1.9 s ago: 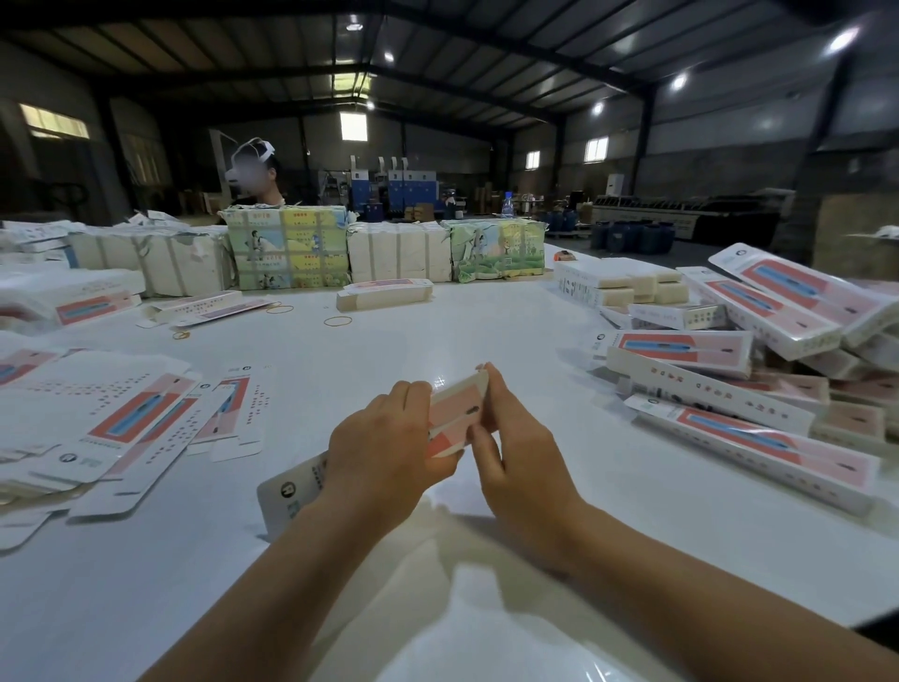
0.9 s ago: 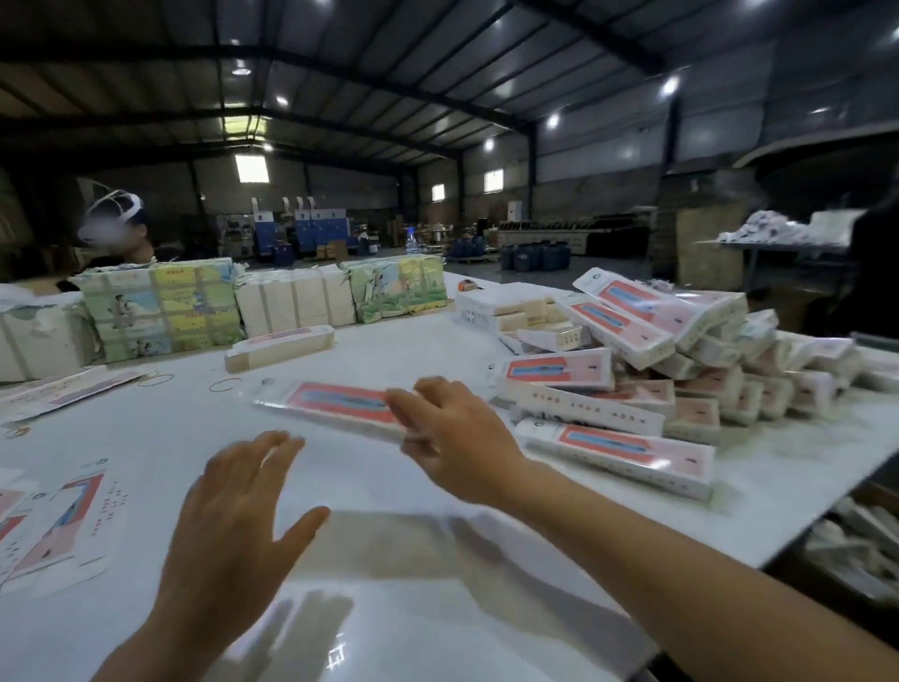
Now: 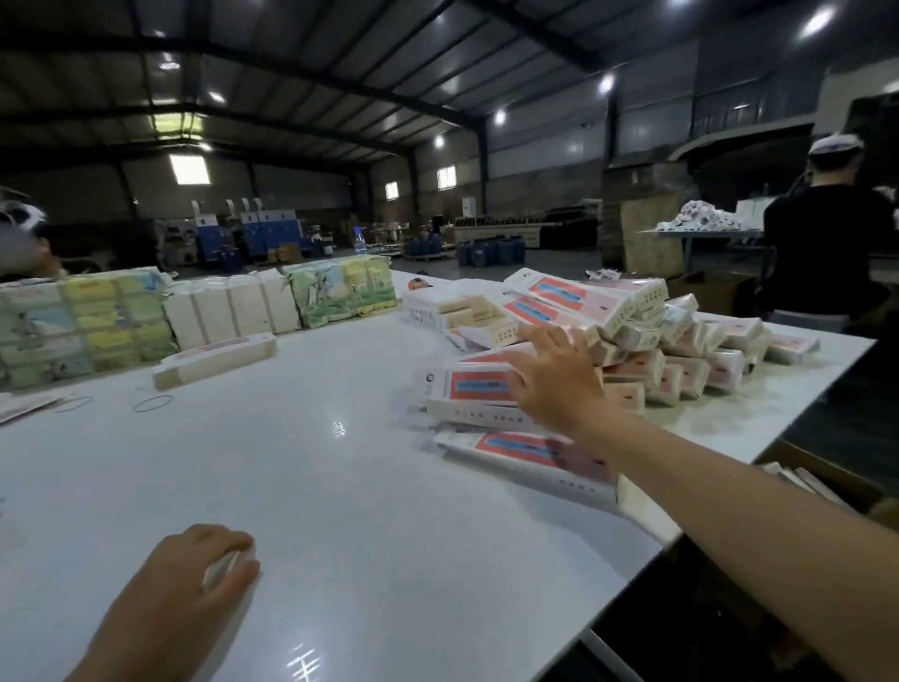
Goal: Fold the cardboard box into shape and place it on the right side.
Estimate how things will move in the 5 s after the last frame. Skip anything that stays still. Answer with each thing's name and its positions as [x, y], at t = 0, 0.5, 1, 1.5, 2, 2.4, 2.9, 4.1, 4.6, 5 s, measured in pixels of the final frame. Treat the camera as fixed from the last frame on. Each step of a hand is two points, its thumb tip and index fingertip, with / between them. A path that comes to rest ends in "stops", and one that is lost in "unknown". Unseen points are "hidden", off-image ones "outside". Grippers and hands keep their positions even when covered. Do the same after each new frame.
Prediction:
white and pink cardboard box: outside outside outside outside [162, 532] [165, 571] [129, 582] [97, 564] [108, 593] [104, 607]
left hand: [256, 562]/[255, 559] [250, 548]/[258, 532] outside outside [129, 517]/[137, 509] [239, 565]/[210, 493] [246, 545]/[178, 474] [225, 525]/[173, 455] [247, 539]/[196, 472] [258, 546]/[207, 479]
right hand: [505, 369]/[497, 356] [274, 522]/[268, 533] [284, 543]/[274, 541] [266, 535]/[257, 534] [343, 415]/[315, 446] [298, 471]/[298, 493] [270, 482]/[268, 451] [277, 468]/[277, 427] [261, 486]/[259, 428] [271, 503]/[231, 495]

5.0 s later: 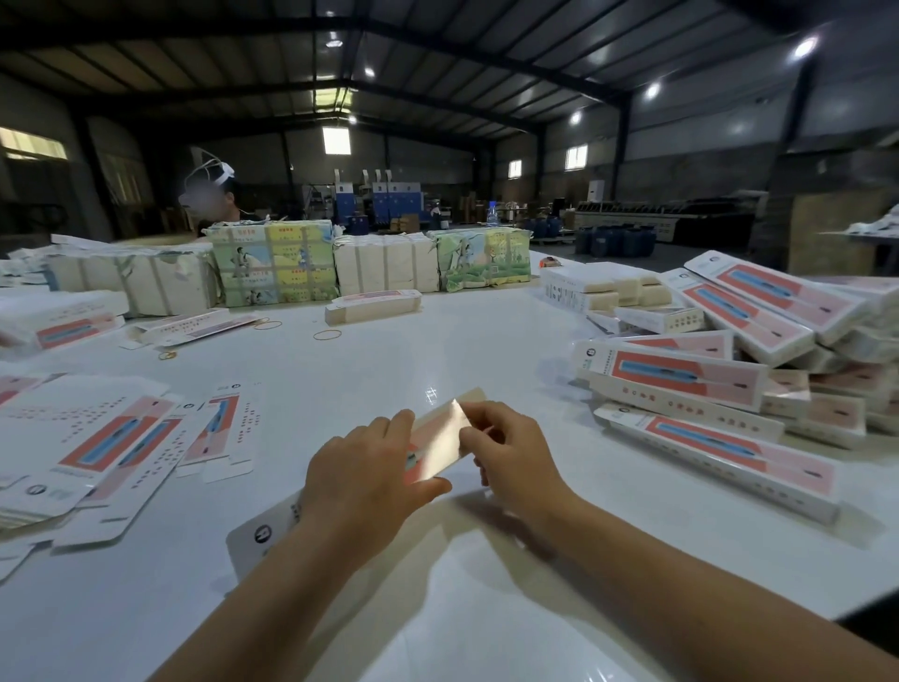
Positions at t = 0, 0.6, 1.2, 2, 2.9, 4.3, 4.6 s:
white and pink cardboard box: [368, 474] [379, 470] [359, 471] [374, 469] [354, 474] [709, 303] [709, 303]
left hand: [454, 464]/[413, 398] [456, 465]/[417, 399] [449, 464]/[407, 402] [459, 464]/[421, 392] [436, 468]/[405, 404] [393, 474]/[385, 459] [383, 462]/[391, 458]
right hand: [466, 430]/[445, 414] [453, 434]/[474, 398] [457, 411]/[437, 423] [473, 406]/[461, 397] [433, 465]/[429, 373] [525, 329]/[511, 319] [432, 454]/[424, 459]

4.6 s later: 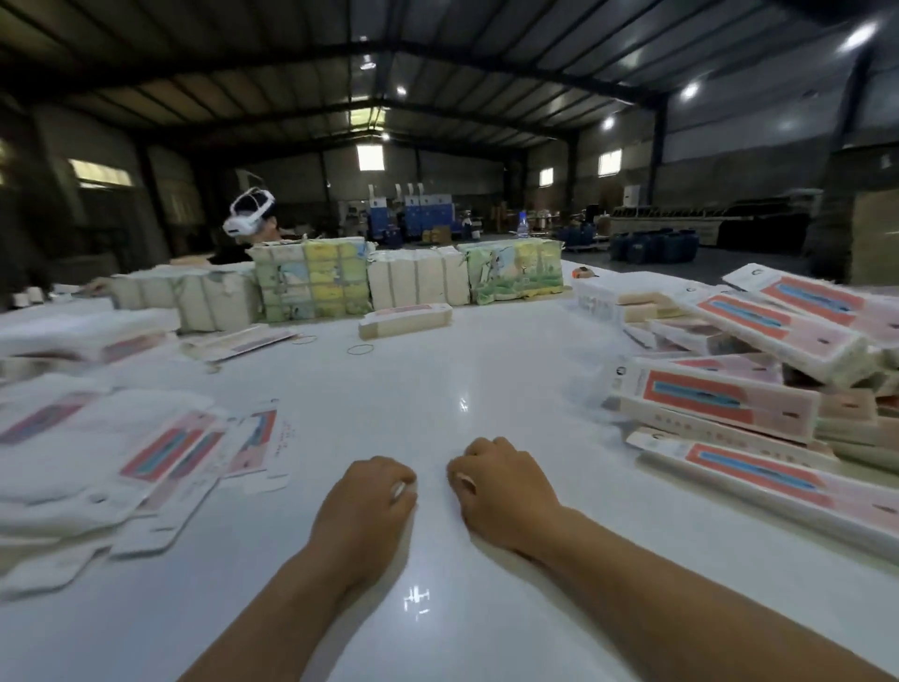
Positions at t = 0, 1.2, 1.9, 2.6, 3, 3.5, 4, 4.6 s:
white and pink cardboard box: [152, 453] [314, 404] [392, 486] [387, 482] [377, 468] [365, 489] [365, 499] [378, 495]
left hand: [410, 481]/[418, 476] [291, 379]/[299, 377] [472, 506]/[420, 417] [461, 485]/[418, 419] [454, 469]/[411, 433] [450, 497]/[417, 449] [456, 509]/[423, 458] [458, 502]/[426, 456]
right hand: [459, 474]/[451, 478] [451, 452]/[439, 451] [491, 409]/[500, 385] [453, 436]/[438, 456] [475, 417]/[489, 384] [460, 440]/[459, 410] [465, 445]/[448, 447] [465, 458]/[467, 441]

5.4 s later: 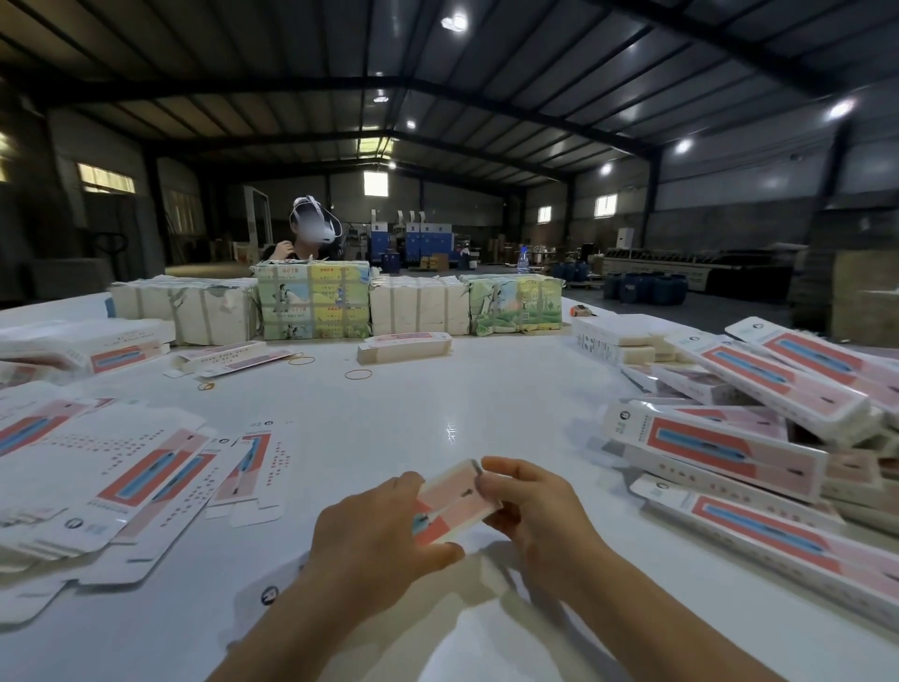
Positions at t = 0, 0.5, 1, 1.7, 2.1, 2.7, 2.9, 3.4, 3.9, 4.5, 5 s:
white and pink cardboard box: [382, 537] [384, 539] [374, 533] [378, 526] [381, 555] [777, 299] [799, 346] [724, 362] stops
white and pink cardboard box: [133, 477] [133, 477] [133, 477] [133, 477] [133, 477] [133, 477] [133, 477] [133, 477] [133, 477] [131, 464] [416, 513]
left hand: [467, 540]/[431, 485] [468, 541]/[432, 484] [466, 523]/[425, 482] [448, 527]/[413, 490] [436, 574]/[430, 536] [427, 547]/[417, 542] [428, 536]/[420, 525] [424, 519]/[421, 527] [244, 452]/[221, 441] [144, 457]/[103, 422] [379, 488]/[394, 482]
right hand: [478, 486]/[473, 470] [486, 505]/[460, 483] [471, 488]/[441, 480] [470, 487]/[464, 498] [424, 574]/[403, 478] [788, 321]/[784, 297] [827, 369]/[829, 352] [479, 491]/[475, 488] [464, 514]/[451, 507] [460, 522]/[449, 517] [506, 458]/[517, 440]

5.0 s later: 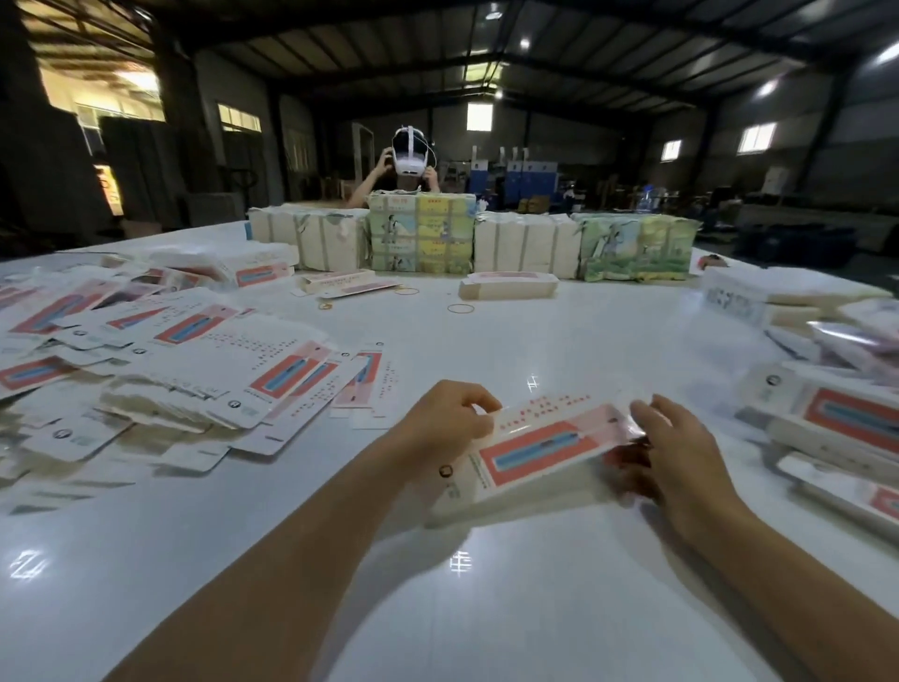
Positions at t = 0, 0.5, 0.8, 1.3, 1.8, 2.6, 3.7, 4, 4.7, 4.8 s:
white and pink cardboard box: [523, 447] [506, 457] [509, 457] [504, 459] [505, 455] [502, 449] [488, 464] stops
left hand: [490, 417]/[507, 413] [576, 477]/[531, 399] [573, 469]/[533, 390] [575, 469]/[536, 381] [573, 466]/[534, 376] [570, 455]/[551, 397] [570, 481]/[548, 426] [578, 476]/[553, 417] [576, 476]/[544, 436] [573, 471]/[545, 421]
right hand: [630, 408]/[642, 391] [598, 429]/[592, 396] [597, 437]/[583, 428] [599, 436]/[585, 440] [601, 431]/[590, 440] [585, 451]/[564, 436] [595, 430]/[582, 431] [594, 425]/[574, 449] [583, 431]/[575, 440] [596, 414]/[573, 447]

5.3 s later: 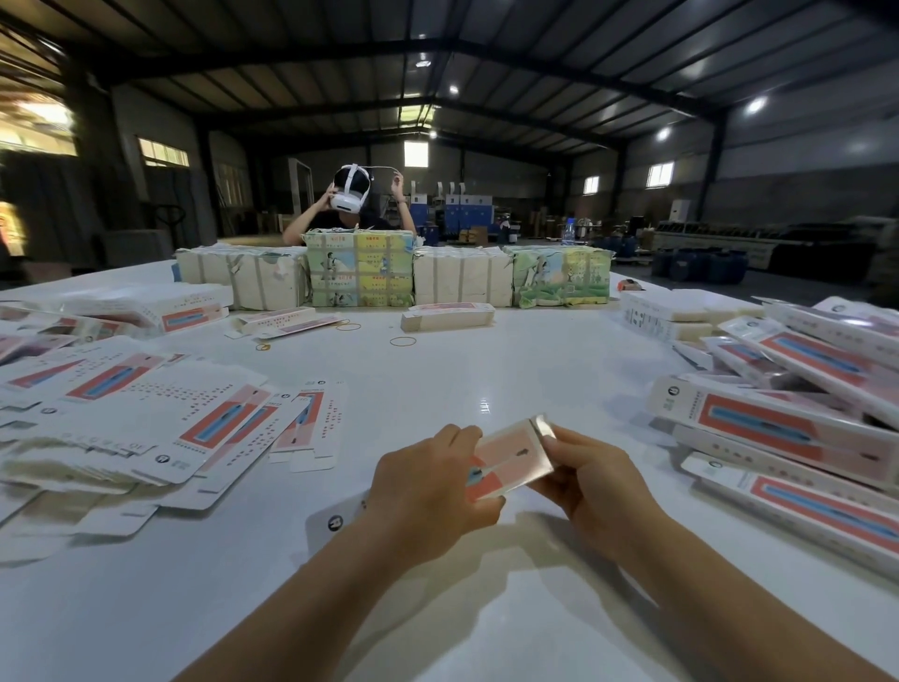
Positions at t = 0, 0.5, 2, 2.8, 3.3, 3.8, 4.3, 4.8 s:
white and pink cardboard box: [438, 485] [435, 491] [404, 492] outside outside hidden hidden hidden
white and pink cardboard box: [208, 423] [208, 423] [208, 423] [208, 423] [208, 423] [208, 423] [195, 420] [438, 467]
left hand: [506, 483]/[488, 424] [506, 488]/[482, 435] [472, 524]/[470, 472] unknown
right hand: [535, 440]/[515, 434] [543, 458]/[504, 450] [490, 514]/[462, 431] outside [522, 458]/[514, 460] [508, 486]/[498, 483] [505, 480]/[495, 477] [536, 405]/[539, 412]

